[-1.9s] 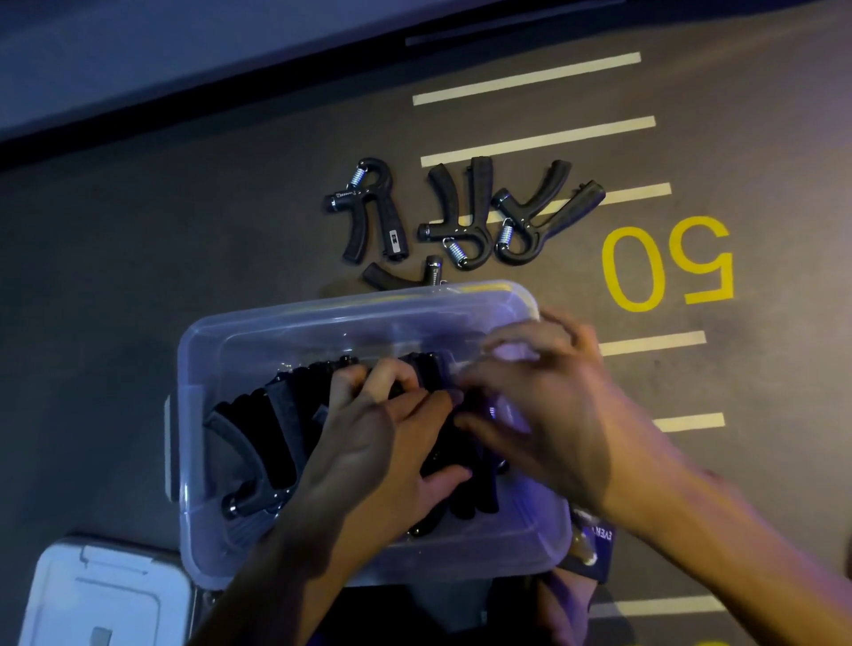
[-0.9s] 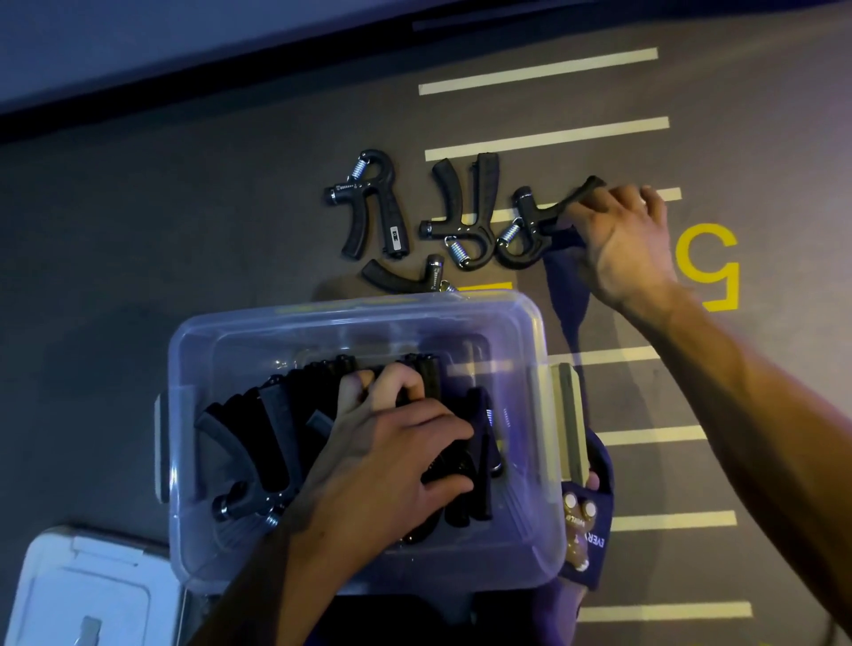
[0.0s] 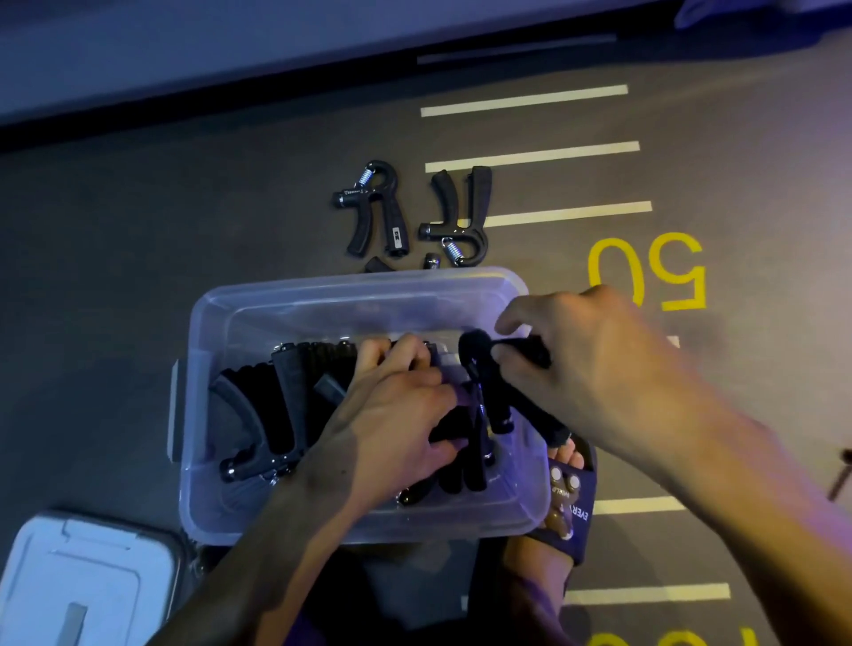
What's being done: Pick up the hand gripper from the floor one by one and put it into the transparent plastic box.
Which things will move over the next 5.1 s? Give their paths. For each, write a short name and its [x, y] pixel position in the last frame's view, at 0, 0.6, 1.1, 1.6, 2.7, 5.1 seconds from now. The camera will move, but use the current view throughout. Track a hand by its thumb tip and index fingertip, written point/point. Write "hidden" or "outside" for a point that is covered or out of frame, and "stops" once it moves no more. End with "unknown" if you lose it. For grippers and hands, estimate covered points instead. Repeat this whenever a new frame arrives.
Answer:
black hand gripper: [503, 377] [488, 389] [486, 379] [486, 423] [486, 437] [483, 406]
left hand: [469, 449]/[460, 410] [460, 459]/[454, 406] [458, 462]/[449, 412] [460, 442]/[448, 402] [469, 427]/[460, 392] unknown
right hand: [495, 345]/[500, 334] [490, 392]/[484, 378] [489, 382]/[499, 360] [477, 409]/[485, 383] [491, 426]/[491, 393] unknown

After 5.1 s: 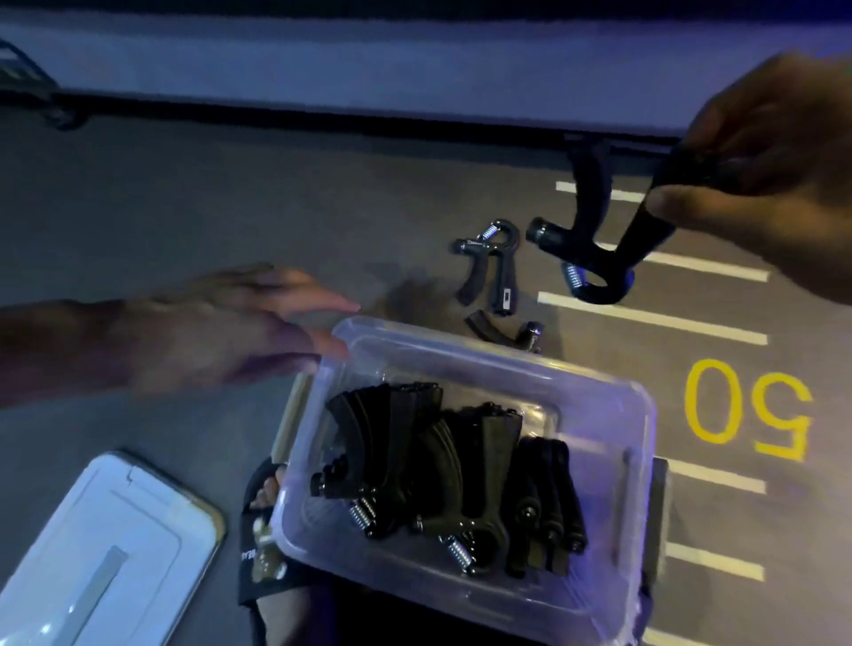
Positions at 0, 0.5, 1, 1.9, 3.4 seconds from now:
black hand gripper: hidden hidden hidden [351, 364] [370, 371]
black hand gripper: [506, 334] hidden hidden hidden [452, 283]

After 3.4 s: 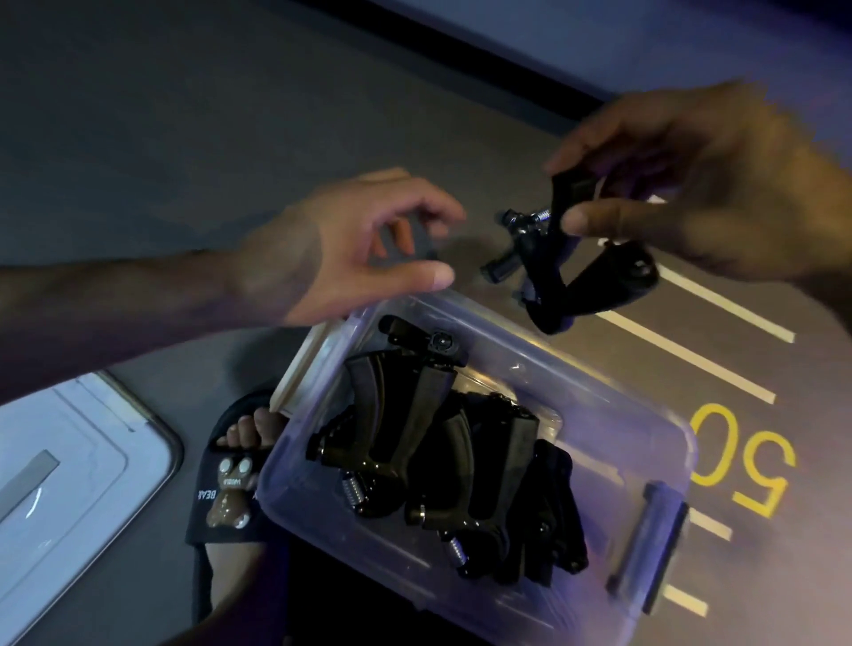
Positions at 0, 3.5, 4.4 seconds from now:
black hand gripper: [575, 269] hidden [510, 400]

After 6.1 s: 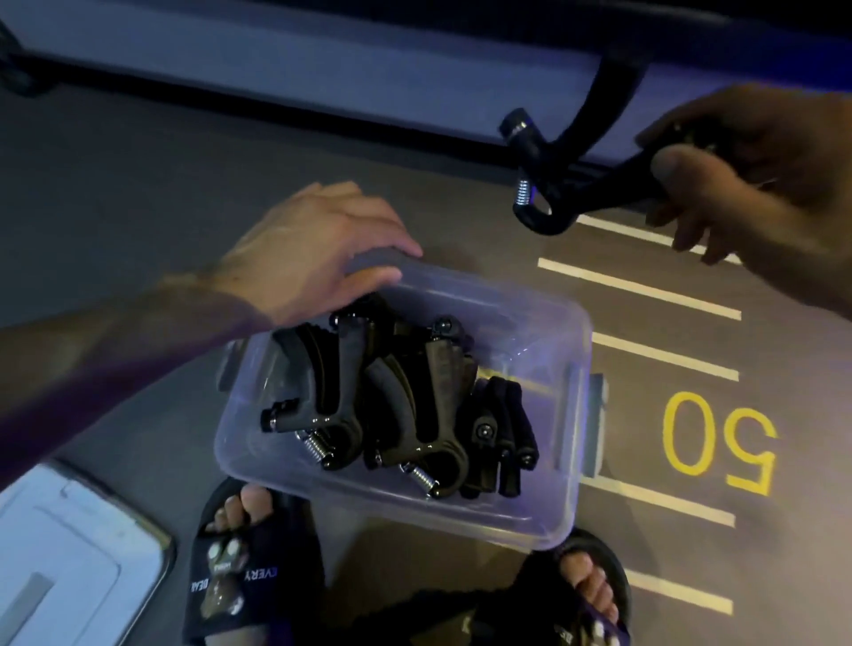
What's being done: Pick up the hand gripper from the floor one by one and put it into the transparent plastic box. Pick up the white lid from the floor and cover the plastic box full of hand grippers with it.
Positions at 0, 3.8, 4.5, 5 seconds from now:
black hand gripper with counter: [582, 157] [509, 380] [509, 380] hidden
transparent plastic box: [406, 397] [422, 386] [434, 300] [389, 388]
left hand: [404, 269]/[418, 251] [428, 544]/[485, 437] [450, 414]/[476, 322] [24, 492]/[18, 487]
right hand: [670, 143]/[640, 142] [565, 373]/[524, 309] [568, 248]/[529, 200] [299, 442]/[235, 402]

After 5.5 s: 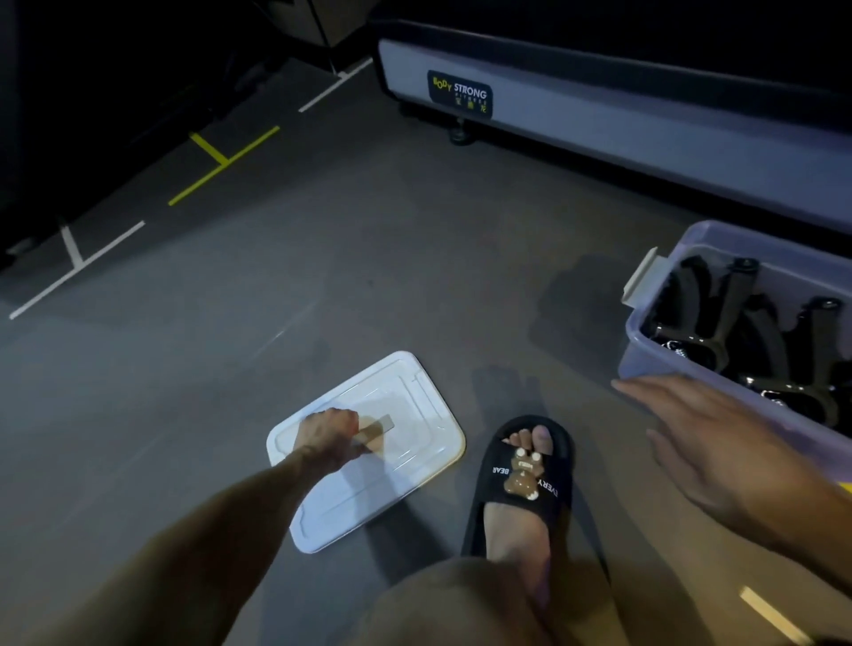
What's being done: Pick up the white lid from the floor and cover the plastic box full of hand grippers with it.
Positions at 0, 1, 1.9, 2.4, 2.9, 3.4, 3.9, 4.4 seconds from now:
white plastic lid: [366, 446] [696, 359] [710, 396] [716, 382] [716, 383] [722, 374] [716, 379] [666, 453]
left hand: [375, 443]/[351, 432] [801, 303]/[803, 270] [763, 295]/[763, 245] [748, 284]/[760, 245] [721, 267]/[680, 286] [706, 258]/[660, 264] [732, 281]/[751, 233] [743, 327]/[764, 270]
right hand: [653, 433]/[619, 390] outside [830, 346]/outside [836, 340]/outside outside outside outside outside

